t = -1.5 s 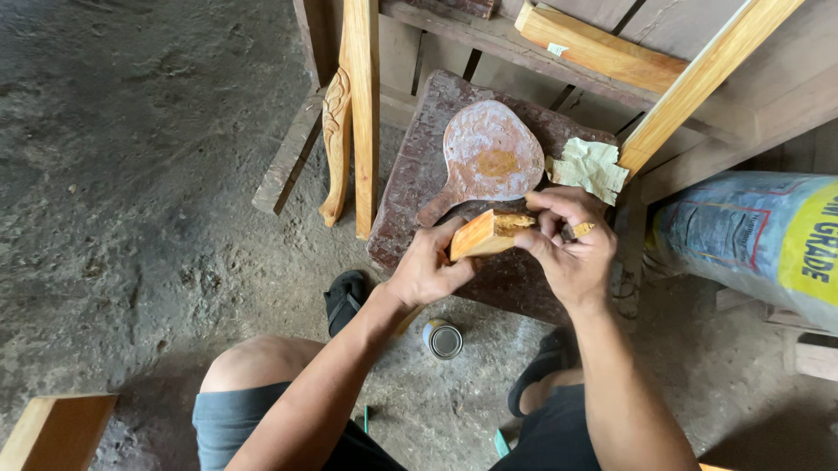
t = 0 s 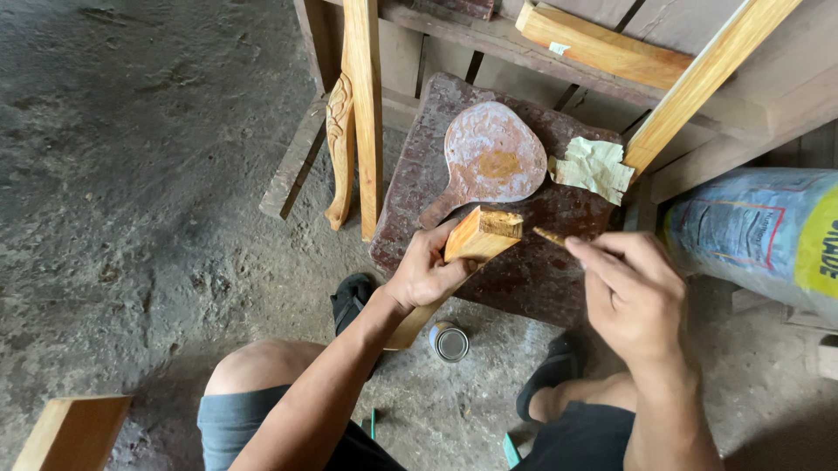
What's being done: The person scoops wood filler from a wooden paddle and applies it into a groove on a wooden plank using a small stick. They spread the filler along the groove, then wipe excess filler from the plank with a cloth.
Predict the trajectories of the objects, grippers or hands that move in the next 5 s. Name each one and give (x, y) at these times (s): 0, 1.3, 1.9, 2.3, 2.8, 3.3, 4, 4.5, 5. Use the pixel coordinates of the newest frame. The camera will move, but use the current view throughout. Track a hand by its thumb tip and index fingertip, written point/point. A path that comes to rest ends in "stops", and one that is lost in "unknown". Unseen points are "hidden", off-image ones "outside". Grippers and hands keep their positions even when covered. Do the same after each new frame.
curved wooden plank: (458, 256) (525, 321) (521, 325) (520, 323) (509, 327) (488, 333) (523, 365) (516, 372) (516, 385)
small filler applicator stick: (563, 243) (701, 433) (661, 436) (741, 466) (647, 460) (665, 453) (692, 465) (674, 455) (652, 465)
left hand: (472, 264)/(479, 241) (540, 345)/(540, 286) (534, 353)/(535, 295) (531, 352)/(530, 297) (534, 352)/(530, 303) (530, 359)/(536, 331) (564, 396)/(569, 335) (588, 413)/(572, 336) (590, 429)/(582, 372)
right hand: (581, 257)/(565, 240) outside/(747, 454) outside/(682, 450) outside outside (635, 444)/(654, 415) outside outside outside

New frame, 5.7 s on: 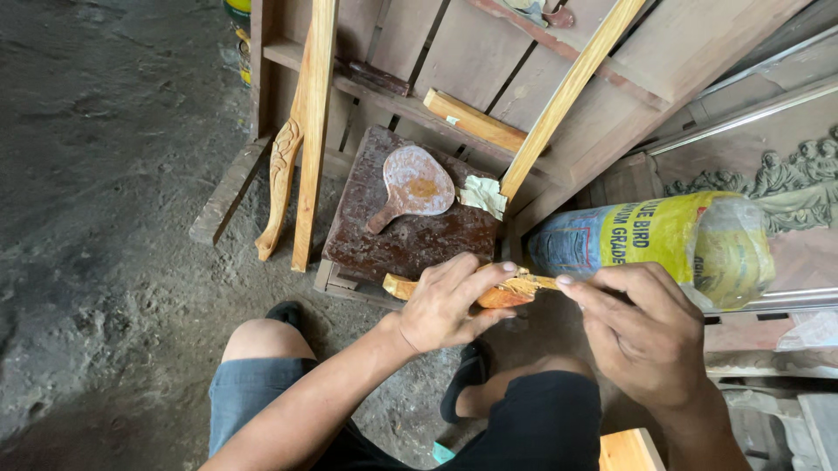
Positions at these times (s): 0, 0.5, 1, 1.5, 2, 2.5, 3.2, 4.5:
curved wooden plank: (469, 289) (452, 283) (473, 296) (461, 316) (444, 339) (443, 328) (468, 273) (455, 271)
small filler applicator stick: (555, 283) (553, 293) (548, 296) (528, 287) (520, 292) (522, 290) (548, 284) (539, 281)
left hand: (510, 316)/(511, 266) (504, 312)/(524, 280) (489, 316)/(500, 269) (469, 341)/(480, 250) (447, 317)/(487, 258) (451, 333)/(497, 271) (492, 298)/(503, 244) (478, 293)/(488, 238)
right hand: (594, 301)/(571, 278) (604, 313)/(569, 290) (587, 315)/(574, 293) (540, 305)/(543, 283) (534, 302)/(540, 287) (552, 295)/(550, 278) (571, 300)/(567, 280) (567, 295)/(558, 277)

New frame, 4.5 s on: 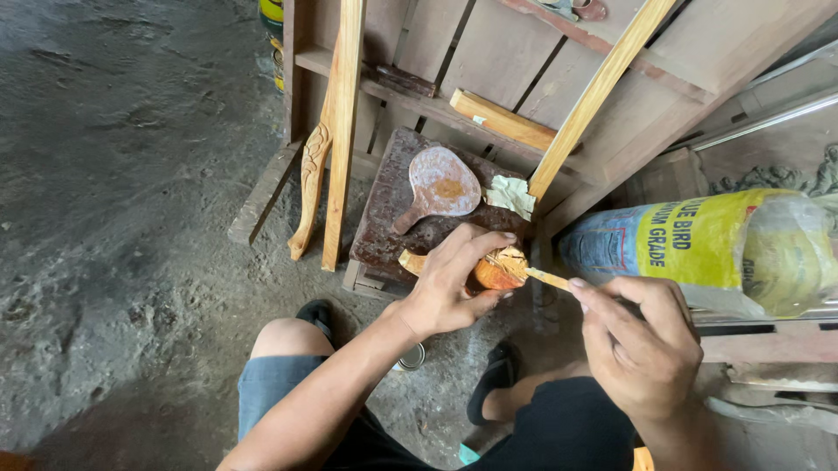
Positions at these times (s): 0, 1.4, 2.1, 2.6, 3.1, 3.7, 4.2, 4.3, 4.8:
small filler applicator stick: (560, 283) (556, 275) (550, 270) (556, 272) (559, 251) (550, 287) (584, 278) (584, 278) (581, 250)
left hand: (496, 292)/(507, 236) (511, 295)/(505, 241) (510, 291)/(505, 236) (513, 295)/(514, 243) (510, 295)/(507, 236) (523, 293)/(508, 234) (525, 296)/(512, 232) (527, 295)/(513, 232) (513, 276)/(507, 228)
right hand: (590, 297)/(581, 278) (591, 291)/(572, 270) (586, 295)/(561, 268) (606, 283)/(581, 265) (604, 268)/(576, 252) (568, 279)/(559, 249) (541, 267)/(542, 248) (541, 266)/(542, 248) (605, 279)/(601, 244)

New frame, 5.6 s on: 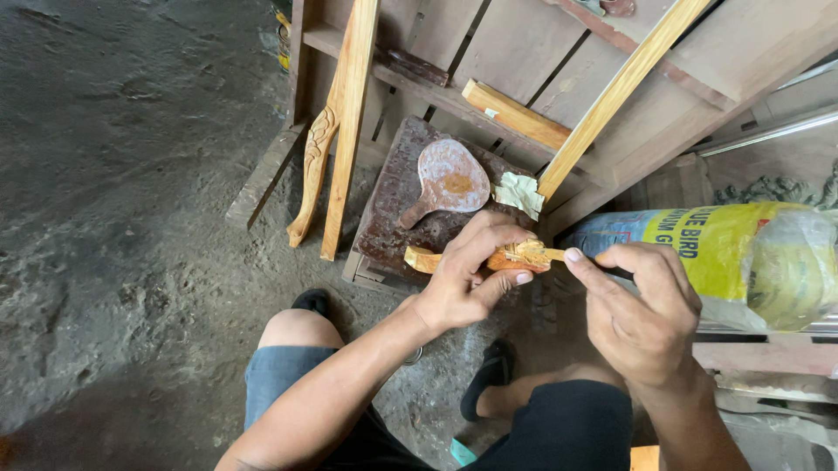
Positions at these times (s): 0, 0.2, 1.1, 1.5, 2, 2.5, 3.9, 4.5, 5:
curved wooden plank: (474, 259) (474, 260) (472, 259) (467, 260) (469, 258) (466, 256) (467, 256) (461, 200) (455, 191)
small filler applicator stick: (563, 255) (568, 264) (553, 254) (544, 260) (558, 255) (569, 248) (567, 253) (543, 227) (540, 238)
left hand: (528, 276)/(525, 236) (528, 275)/(524, 235) (527, 271)/(523, 233) (526, 268)/(521, 231) (524, 269)/(520, 231) (523, 268)/(519, 232) (519, 267)/(511, 230) (463, 219)/(448, 190) (478, 217)/(439, 179)
right hand: (597, 275)/(575, 254) (608, 281)/(585, 258) (589, 282)/(563, 257) (588, 283)/(563, 258) (597, 271)/(574, 251) (610, 275)/(585, 247) (598, 274)/(580, 249) (546, 252)/(546, 233) (525, 239)/(537, 237)

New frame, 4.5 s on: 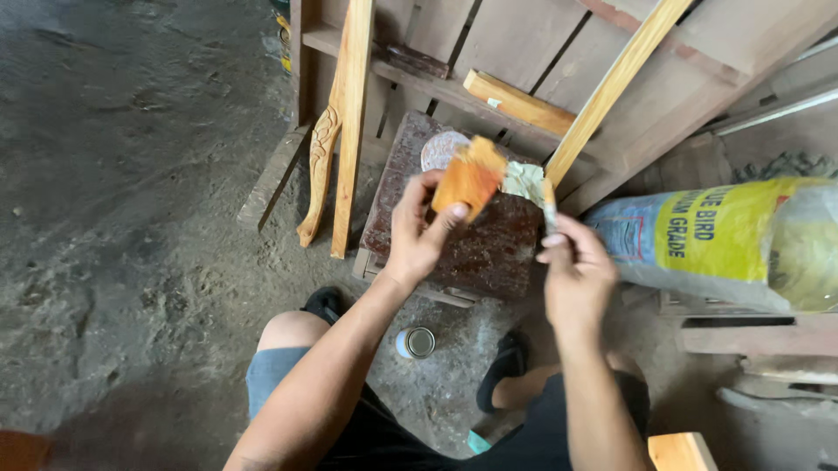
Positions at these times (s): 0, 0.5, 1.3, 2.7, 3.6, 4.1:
curved wooden plank: (461, 188) (456, 180) (422, 239) (424, 236) (424, 237) (467, 220)
small filler applicator stick: (550, 212) (552, 222) (571, 227) (592, 236) (574, 236) (568, 230)
crumpled pale cloth-like scrap: (524, 182) (524, 182) (550, 215) (571, 224) (560, 227) (550, 218)
left hand: (464, 208)/(448, 179) (481, 205)/(440, 167) (511, 236)/(492, 194) (568, 225)/(562, 230) (464, 271)/(468, 236) (489, 252)/(493, 215)
right hand: (554, 238)/(553, 218) (536, 223)/(548, 222) (548, 235)/(551, 231) (570, 235)/(570, 231) (554, 240)/(553, 238) (536, 231)/(539, 225)

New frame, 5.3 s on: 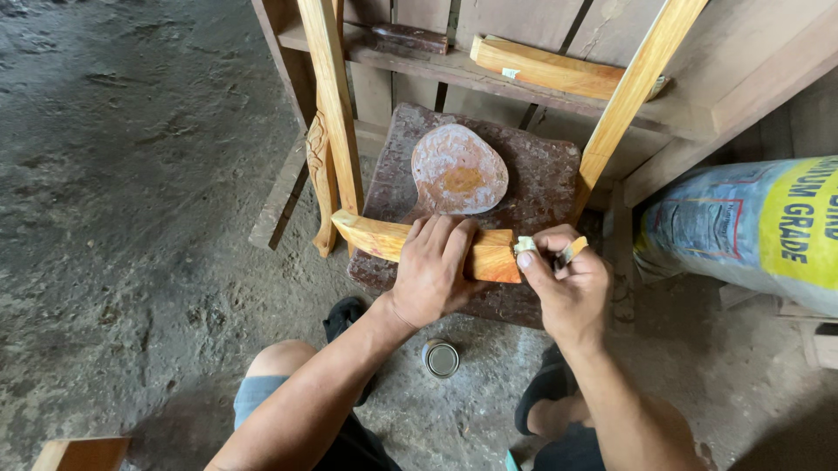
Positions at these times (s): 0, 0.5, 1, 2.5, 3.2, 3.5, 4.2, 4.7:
curved wooden plank: (426, 247) (423, 246) (429, 250) (418, 240) (449, 308) (454, 319) stops
small filler applicator stick: (570, 253) (588, 256) (579, 254) (546, 220) (606, 209) (577, 226) (586, 239) (581, 248)
crumpled pale cloth-like scrap: (525, 246) (523, 248) (530, 264) (468, 230) (501, 216) (515, 231) (525, 230) (527, 234)
left hand: (484, 280)/(477, 223) (480, 280)/(470, 223) (479, 289)/(477, 230) (422, 266)/(417, 204) (473, 261)/(488, 240) (486, 271)/(503, 251) (504, 269)/(510, 245) (507, 269)/(508, 246)
right hand: (524, 255)/(531, 252) (531, 260)/(542, 231) (534, 260)/(548, 238) (544, 237)/(533, 215) (561, 220)/(554, 206) (535, 239)/(530, 226) (542, 238)/(543, 229) (545, 233)/(545, 222)

